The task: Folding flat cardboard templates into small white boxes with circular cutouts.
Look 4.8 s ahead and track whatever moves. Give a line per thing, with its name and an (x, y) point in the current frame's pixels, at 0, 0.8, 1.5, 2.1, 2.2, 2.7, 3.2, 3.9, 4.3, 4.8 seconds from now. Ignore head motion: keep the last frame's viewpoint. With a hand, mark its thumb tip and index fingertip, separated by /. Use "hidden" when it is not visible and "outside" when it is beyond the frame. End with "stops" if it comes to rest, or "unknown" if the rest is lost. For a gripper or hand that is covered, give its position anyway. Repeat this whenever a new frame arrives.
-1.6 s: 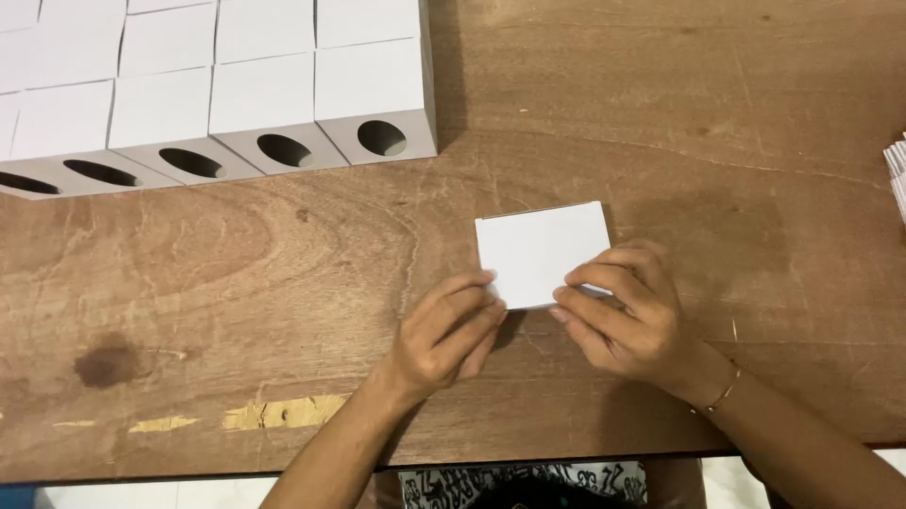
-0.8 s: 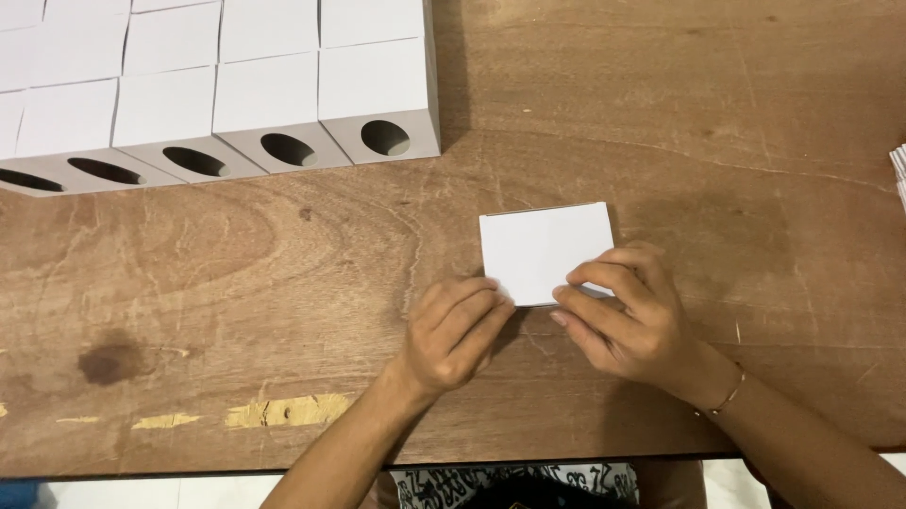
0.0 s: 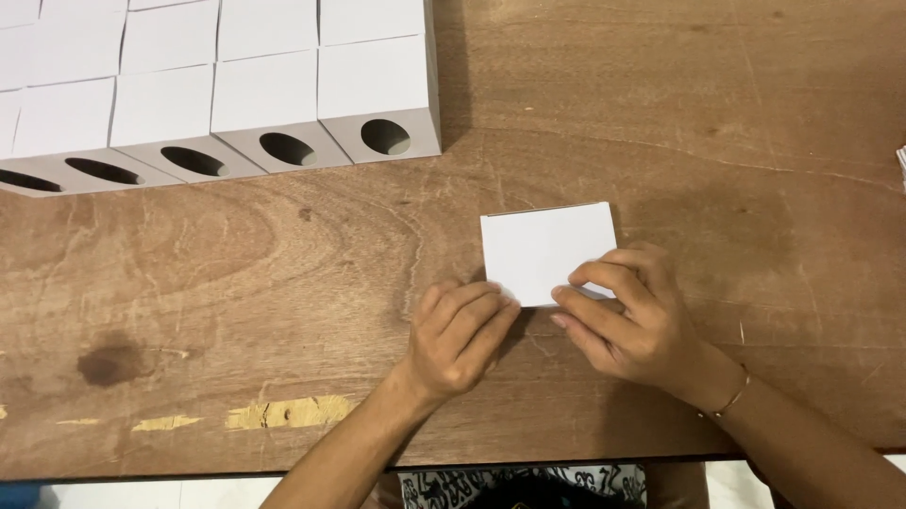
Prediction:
left hand: (511, 325)/(521, 312) (514, 332)/(523, 313) (514, 308)/(529, 309) (538, 310)/(549, 307) (539, 315)/(553, 309) (534, 309)/(545, 302) (553, 294)/(559, 294) (579, 297)/(580, 293) (520, 293)/(521, 287) (494, 300)/(478, 262)
right hand: (558, 309)/(553, 296) (559, 310)/(554, 297) (558, 310)/(552, 295) (562, 297)/(552, 293) (561, 294)/(552, 290) (566, 291)/(560, 291) (574, 286)/(573, 290) (600, 283)/(607, 286) (606, 286)/(607, 285) (602, 287)/(605, 279)

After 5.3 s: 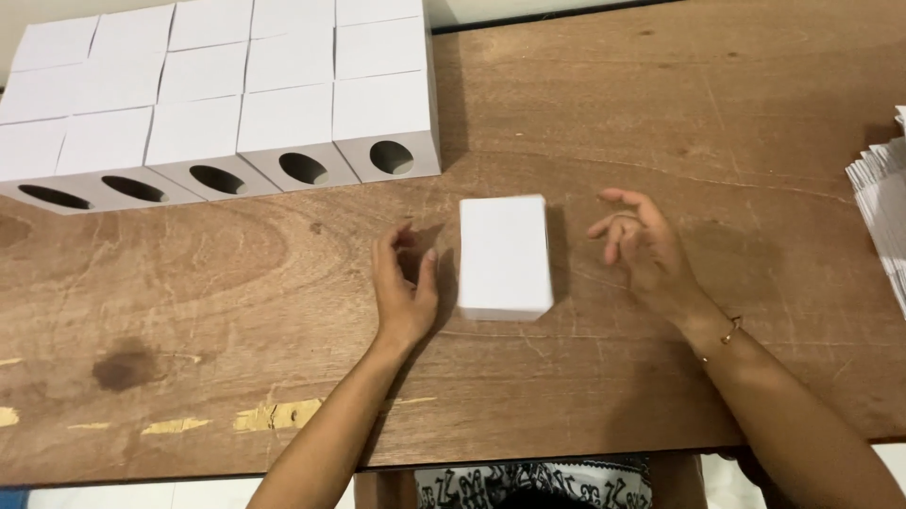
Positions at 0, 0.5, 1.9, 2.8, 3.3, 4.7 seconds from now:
small white box with round cutout: (504, 257) (485, 285) (477, 276) (8, 256) outside outside
left hand: (433, 254)/(409, 222) (481, 384)/(420, 286) (460, 298)/(433, 245) (80, 286)/outside (68, 250)/outside (107, 266)/outside
right hand: (630, 232)/(604, 196) (568, 325)/(561, 227) (552, 290)/(569, 243) (164, 303)/(144, 255) (119, 286)/(106, 242) (124, 288)/(119, 255)

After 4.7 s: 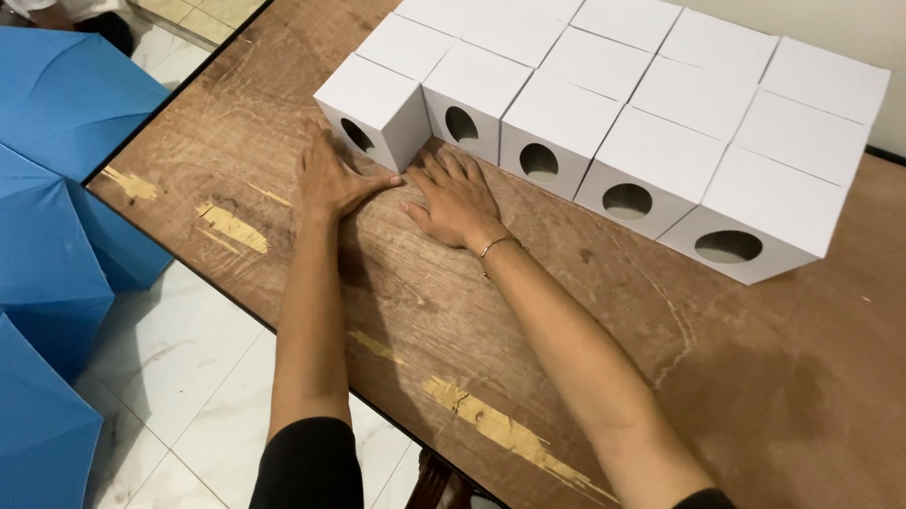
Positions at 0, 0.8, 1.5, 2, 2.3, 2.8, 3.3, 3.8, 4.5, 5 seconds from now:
small white box with round cutout: (374, 112) (517, 168) stops
left hand: (402, 180)/(304, 118) (545, 307)/(463, 224) outside outside outside outside outside unknown
right hand: (404, 207)/(410, 174) (550, 292)/(553, 240) outside outside outside outside unknown

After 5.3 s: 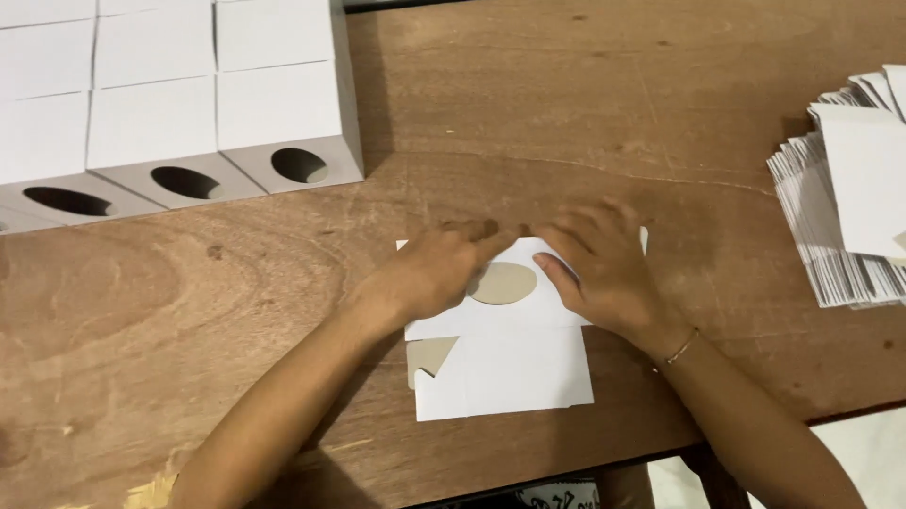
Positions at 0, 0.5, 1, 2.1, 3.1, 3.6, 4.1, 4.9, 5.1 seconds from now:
flat white cardboard template with oval cutout: (510, 320) (509, 330) (506, 339) (514, 335) (533, 339) (553, 334) (570, 325) (567, 332) (566, 332)
left hand: (471, 269)/(511, 238) (523, 253)/(520, 246) (524, 253)/(521, 251) (512, 254)/(514, 254) (513, 259)/(518, 258) (518, 255)/(519, 253) (510, 253)/(508, 247) (519, 264)/(514, 261) (517, 262)/(519, 261)
right hand: (537, 258)/(537, 234) (544, 247)/(533, 243) (535, 255)/(533, 254) (537, 253)/(532, 252) (528, 256)/(523, 259) (537, 252)/(532, 255) (544, 245)/(539, 248) (527, 258)/(522, 255) (529, 259)/(523, 254)

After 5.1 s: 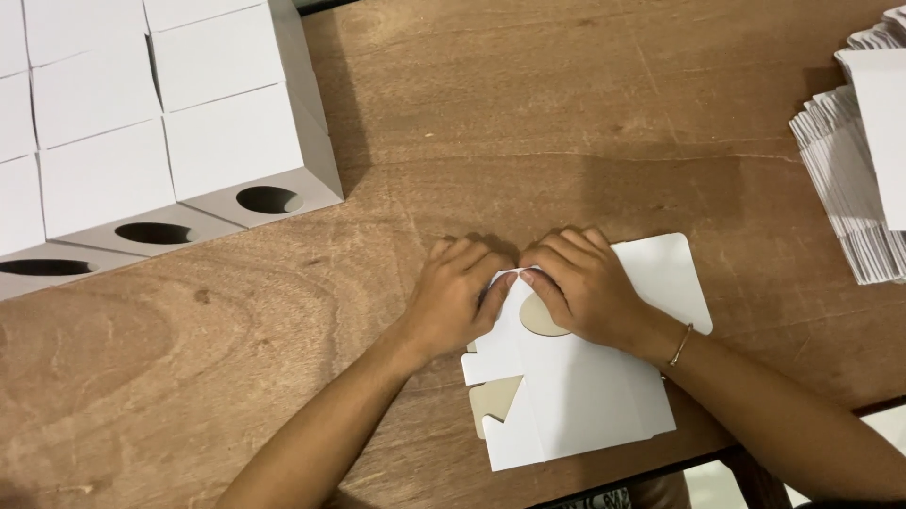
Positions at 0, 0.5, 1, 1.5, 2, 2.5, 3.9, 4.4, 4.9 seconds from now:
flat white cardboard template with oval cutout: (569, 353) (569, 355) (563, 357) (557, 359) (546, 361) (536, 366) (504, 371) stops
right hand: (524, 273)/(517, 267) (525, 268)/(519, 268) (528, 269)/(525, 266) (537, 268)/(533, 265) (535, 267)/(530, 265) (531, 268)/(526, 269) (534, 265)/(529, 267) (537, 266)/(531, 268) (539, 261)/(536, 263)

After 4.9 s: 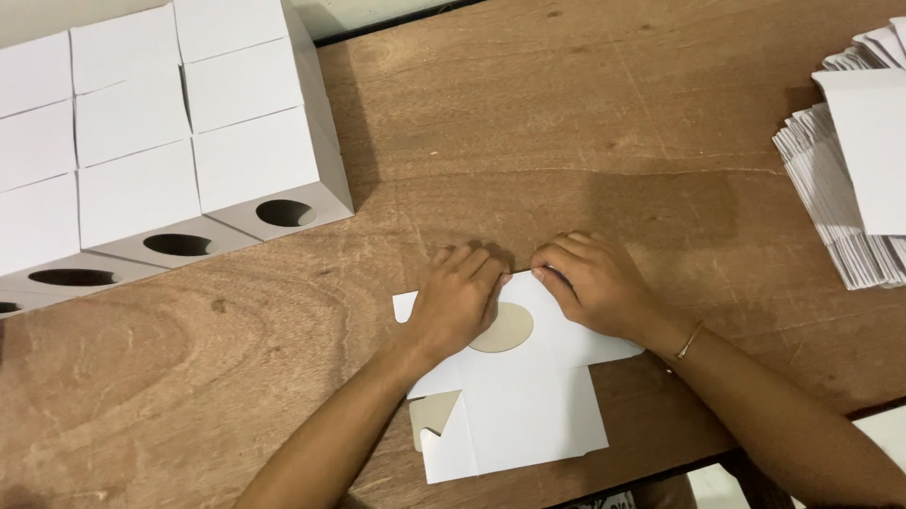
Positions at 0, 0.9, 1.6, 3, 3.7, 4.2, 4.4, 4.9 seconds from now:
flat white cardboard template with oval cutout: (510, 372) (532, 371) (549, 365) (565, 362) (549, 370) (541, 373) (539, 374) (530, 375)

